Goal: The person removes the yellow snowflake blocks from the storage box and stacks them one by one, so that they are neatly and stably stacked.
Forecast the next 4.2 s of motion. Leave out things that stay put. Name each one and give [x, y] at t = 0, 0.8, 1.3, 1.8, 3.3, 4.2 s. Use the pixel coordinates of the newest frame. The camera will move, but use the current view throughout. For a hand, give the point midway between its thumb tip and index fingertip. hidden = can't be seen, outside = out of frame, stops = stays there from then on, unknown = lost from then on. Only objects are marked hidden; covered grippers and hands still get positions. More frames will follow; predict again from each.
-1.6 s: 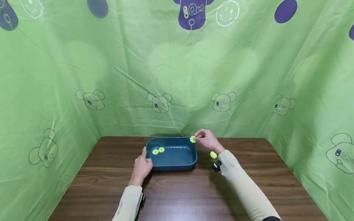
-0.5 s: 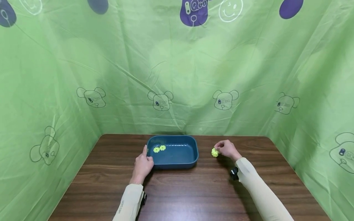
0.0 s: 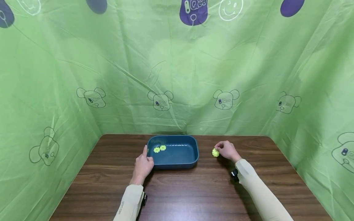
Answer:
right hand: [216, 150] [215, 151] [215, 151] [215, 144] [161, 144] [164, 153]

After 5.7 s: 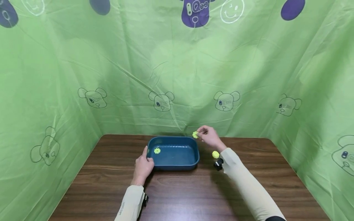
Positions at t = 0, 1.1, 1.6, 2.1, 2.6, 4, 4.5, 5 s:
yellow snowflake block: [195, 134] [215, 151] stops
right hand: [196, 135] [215, 150] [216, 151] [216, 152] [216, 152] [162, 134] [155, 148] [155, 152]

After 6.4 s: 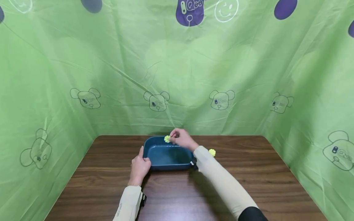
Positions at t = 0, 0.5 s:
yellow snowflake block: [167, 139] [198, 127]
right hand: [168, 139] [196, 126]

